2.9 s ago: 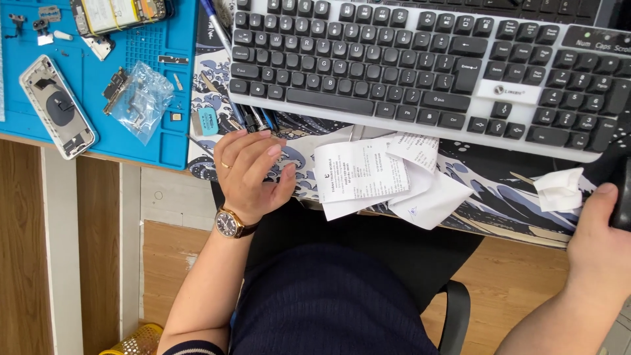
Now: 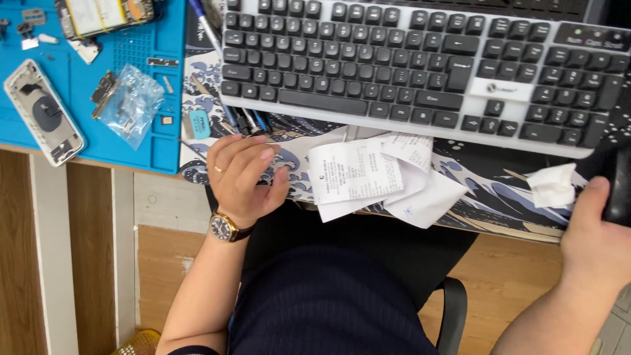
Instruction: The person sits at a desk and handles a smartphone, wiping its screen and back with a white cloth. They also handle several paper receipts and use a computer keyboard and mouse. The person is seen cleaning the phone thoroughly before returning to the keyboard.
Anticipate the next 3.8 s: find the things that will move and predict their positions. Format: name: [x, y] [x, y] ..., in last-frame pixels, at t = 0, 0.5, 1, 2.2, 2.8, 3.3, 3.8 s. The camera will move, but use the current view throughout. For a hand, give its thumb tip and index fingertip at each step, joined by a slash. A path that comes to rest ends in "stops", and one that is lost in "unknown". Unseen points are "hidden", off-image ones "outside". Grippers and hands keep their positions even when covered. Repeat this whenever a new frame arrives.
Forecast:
long white paper receipt: hidden hidden hidden [417, 310] [383, 330] [515, 316] [506, 278]
short white receipt with QR code: hidden hidden hidden [319, 336] [310, 321] [328, 336] [415, 332]
left hand: [281, 166]/[273, 152] [289, 171]/[279, 157] [286, 259]/[292, 232] [308, 342]/[315, 329] [323, 305]/[334, 303] [329, 336]/[322, 326] [418, 319]/[441, 308]
right hand: [603, 181]/[612, 189] outside unknown

